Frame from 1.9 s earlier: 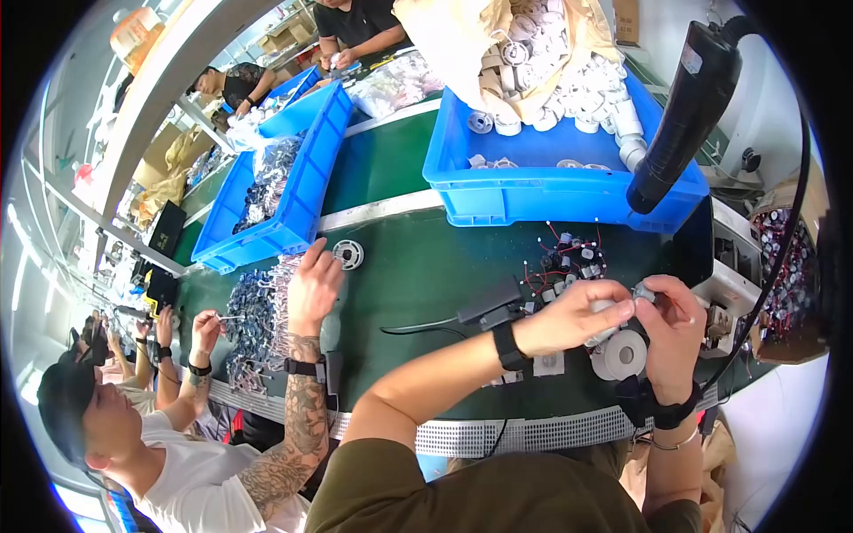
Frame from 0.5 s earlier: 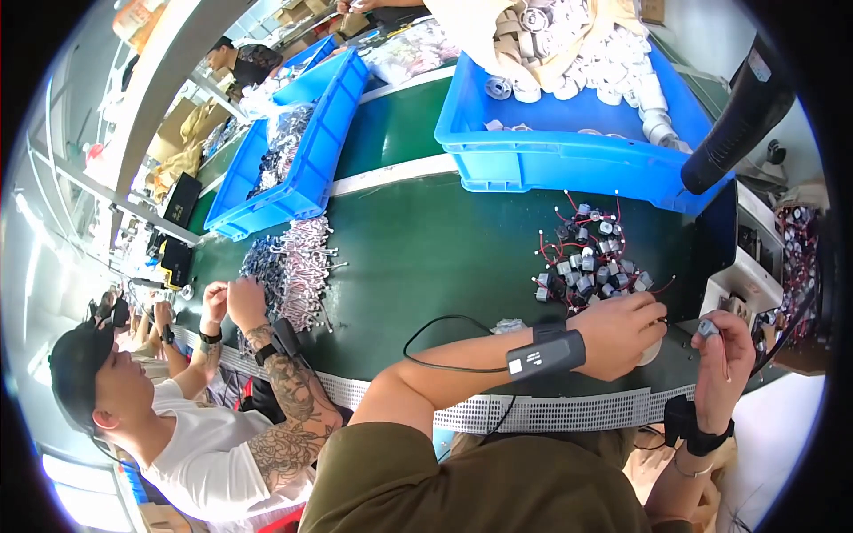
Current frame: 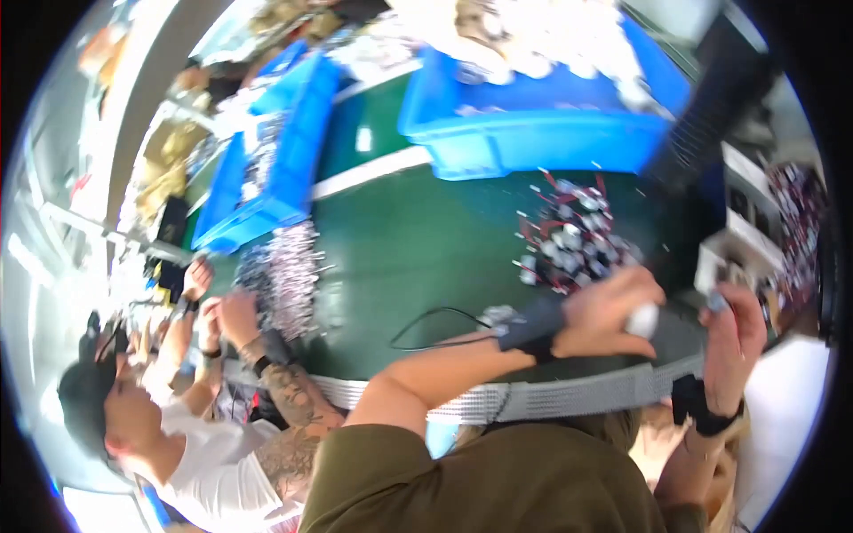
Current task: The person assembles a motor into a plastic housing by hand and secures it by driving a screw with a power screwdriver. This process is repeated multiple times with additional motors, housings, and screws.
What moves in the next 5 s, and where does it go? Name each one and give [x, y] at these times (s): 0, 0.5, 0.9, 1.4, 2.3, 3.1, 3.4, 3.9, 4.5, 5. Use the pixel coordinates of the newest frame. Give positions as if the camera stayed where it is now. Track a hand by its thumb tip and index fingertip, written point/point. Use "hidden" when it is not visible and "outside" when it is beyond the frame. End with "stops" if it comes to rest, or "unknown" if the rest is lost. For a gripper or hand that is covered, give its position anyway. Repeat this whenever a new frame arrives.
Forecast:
black power screwdriver: [706, 107] [706, 107] [706, 107] [706, 107] [781, 272] [776, 292] [777, 310] [731, 281] [732, 282] [749, 262]
round white plastic housing: [642, 320] [640, 323] [627, 318] [634, 309] [622, 306] [616, 310] [627, 311] [633, 311] [631, 311] [621, 295]
small wired motor: [716, 302] [687, 292] [634, 308] [625, 306] [611, 303] [607, 307] [618, 309] [628, 310] [627, 312] [616, 293]
left hand: [646, 357]/[659, 300] [625, 354]/[642, 298] [617, 339]/[634, 282] [611, 344]/[632, 302] [598, 328]/[611, 302] [593, 328]/[610, 304] [609, 335]/[621, 310] [620, 335]/[626, 311] [619, 338]/[626, 312] [608, 320]/[613, 292]
right hand: [721, 308]/[721, 292] [684, 306]/[692, 280] [634, 325]/[639, 295] [700, 230]/[716, 176] [800, 241]/[811, 217] [783, 269]/[809, 245] unknown

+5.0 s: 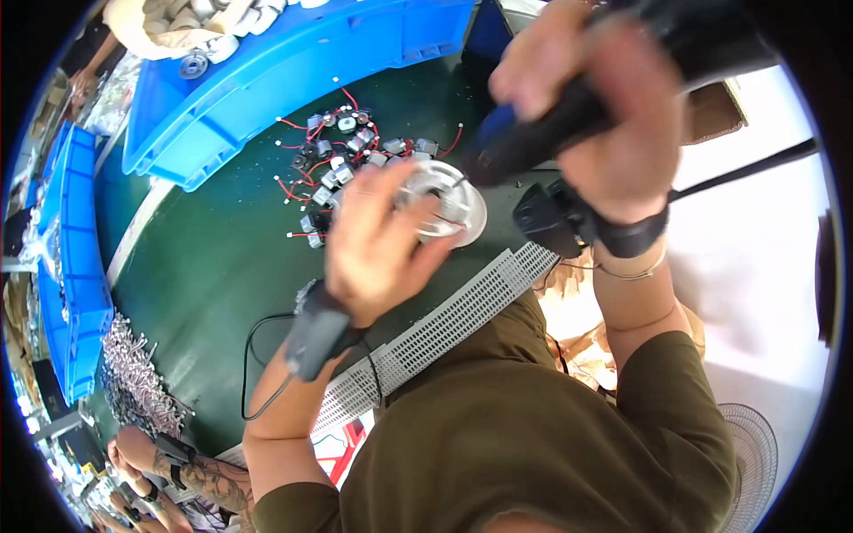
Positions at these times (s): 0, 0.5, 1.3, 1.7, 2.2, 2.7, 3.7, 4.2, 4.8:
black power screwdriver: [600, 87] [544, 7] outside outside outside outside outside outside outside
round white plastic housing: [437, 200] [181, 233] hidden hidden hidden hidden hidden hidden hidden
round white plastic housing: hidden hidden hidden hidden [191, 17] [460, 207] [456, 216] [460, 210] [477, 216]
small wired motor: hidden hidden [353, 92] [360, 140] [436, 168] [485, 157] [462, 214] [461, 207] [475, 216]
left hand: [441, 233]/[427, 201] [256, 133]/[239, 134] [330, 84]/[340, 81] [151, 11]/outside [184, 22]/outside [447, 228]/[448, 176] [460, 247]/[450, 169] [461, 246]/[452, 177] [473, 251]/[479, 215]
right hand: [576, 10]/outside outside [358, 112]/[361, 106] [380, 129]/[346, 124] [447, 191]/[436, 160] [491, 182]/[486, 140] [471, 233]/[461, 212] [492, 229]/[483, 219] unknown

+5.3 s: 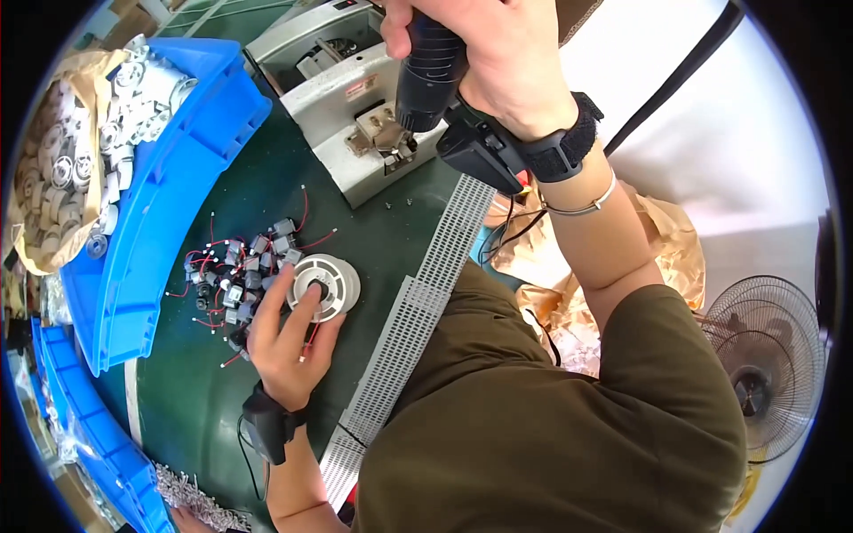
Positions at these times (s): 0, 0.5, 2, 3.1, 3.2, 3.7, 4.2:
black power screwdriver: [435, 60] [418, 81] [426, 89] [317, 177] [310, 186] [331, 177] [326, 179]
small wired motor: [319, 289] [321, 294] [324, 291] [332, 282] stops
left hand: [331, 313]/[314, 288] [333, 320]/[315, 292] [337, 317]/[320, 292] [353, 304]/[326, 286] stops
right hand: outside [357, 10]/outside outside [174, 81]/[159, 97] [148, 117]/[132, 109] [188, 216]/[175, 125] [208, 249]/[178, 151]

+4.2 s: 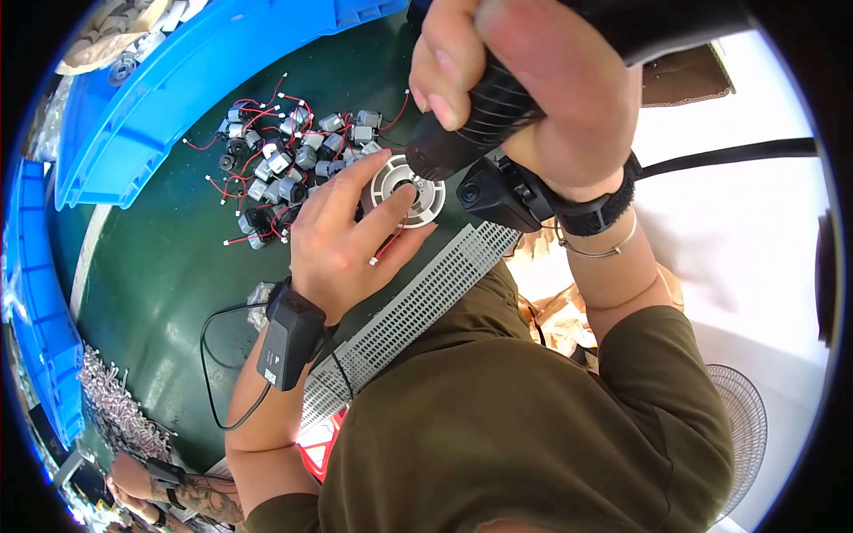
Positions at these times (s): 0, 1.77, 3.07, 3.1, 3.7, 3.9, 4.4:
black power screwdriver: [520, 87] [536, 80] [576, 8] [562, 4] outside outside outside
round white plastic housing: [408, 192] [406, 193] [381, 206] [367, 211] [107, 294] stops
left hand: [415, 228]/[406, 193] [417, 230]/[406, 194] [410, 231]/[395, 196] [408, 230]/[392, 196] [238, 127]/[243, 98] [243, 125]/[245, 109] [208, 116]/[212, 100]
right hand: [429, 49]/outside [464, 38]/outside outside unknown

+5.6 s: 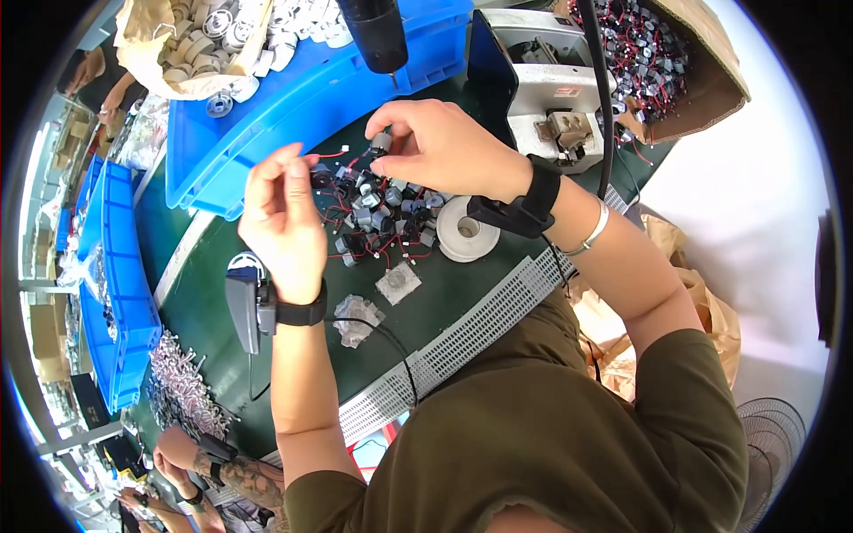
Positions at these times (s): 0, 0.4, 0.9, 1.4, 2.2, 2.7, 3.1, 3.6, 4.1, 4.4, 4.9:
small wired motor: [344, 177] [332, 177] [360, 186] [360, 194] [327, 230] [343, 203] [412, 184] [457, 163] [459, 173] [465, 180] [490, 170]
small wired motor: [381, 141] [378, 110] [399, 105] [412, 114] [404, 137] hidden hidden hidden hidden hidden hidden
left hand: [291, 161]/[295, 149] [306, 158]/[312, 145] [344, 156]/[353, 145] [351, 161]/[357, 149] [309, 187]/[319, 168] [304, 168]/[308, 154] [200, 85]/[208, 78] [363, 50]/[357, 29] [300, 63]/[294, 63] [300, 101]/[293, 91] [229, 87]/[232, 45]
right hand: [376, 169]/[375, 141] [369, 128]/[362, 102] [388, 131]/[384, 111] [396, 139]/[400, 121] [391, 160]/[389, 136] [355, 224]/[355, 188] [426, 210]/[413, 176] [462, 192]/[458, 164] [465, 201]/[459, 174] [476, 208]/[462, 175] [492, 200]/[488, 155]

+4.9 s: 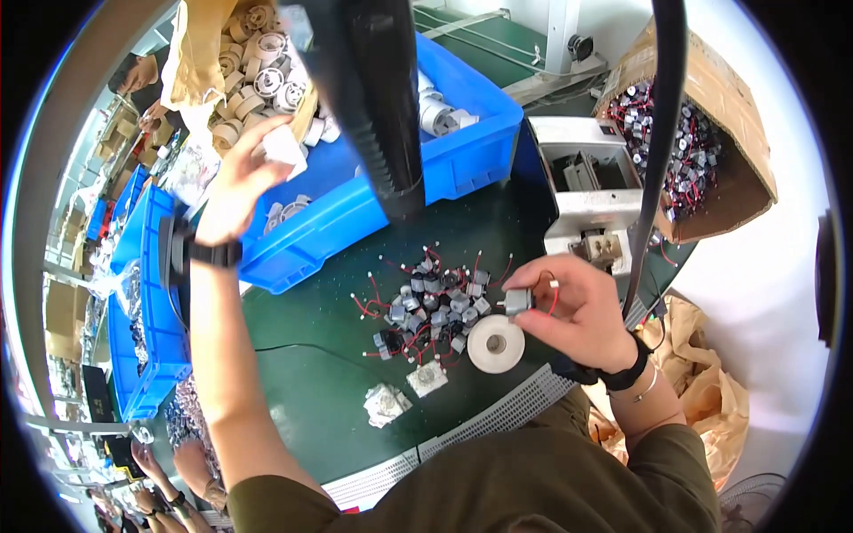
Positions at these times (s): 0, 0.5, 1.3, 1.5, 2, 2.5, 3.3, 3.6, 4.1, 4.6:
black power screwdriver: [373, 93] [373, 93] [373, 93] [349, 143] [646, 218] [637, 220] [609, 238] [603, 240] [617, 245] [621, 241]
small wired motor: [518, 301] [519, 298] [496, 334] [498, 333] [481, 333] [481, 335] [496, 340] stops
round white plastic housing: [281, 151] [493, 333] [497, 337] [499, 334] [485, 333] [485, 336] [499, 347] stops
small silver screw: hidden hidden hidden hidden hidden hidden [507, 358] [486, 350] [496, 357] [495, 353]
left hand: [284, 170]/[287, 122] [493, 356]/[488, 310] [493, 361]/[494, 336] [498, 358]/[499, 337] [479, 355]/[481, 332] [476, 357]/[480, 334] [485, 370]/[469, 322] [484, 334]/[482, 328] [488, 338]/[487, 334] [491, 335]/[488, 332]
right hand: [517, 326]/[519, 287] [524, 319]/[520, 283] [351, 150]/[377, 86] [264, 129]/[288, 115] [679, 198]/[685, 176] [669, 202]/[678, 174] [598, 244]/[557, 193] [584, 262]/[542, 203] [630, 281]/[582, 219] [612, 268]/[566, 211]

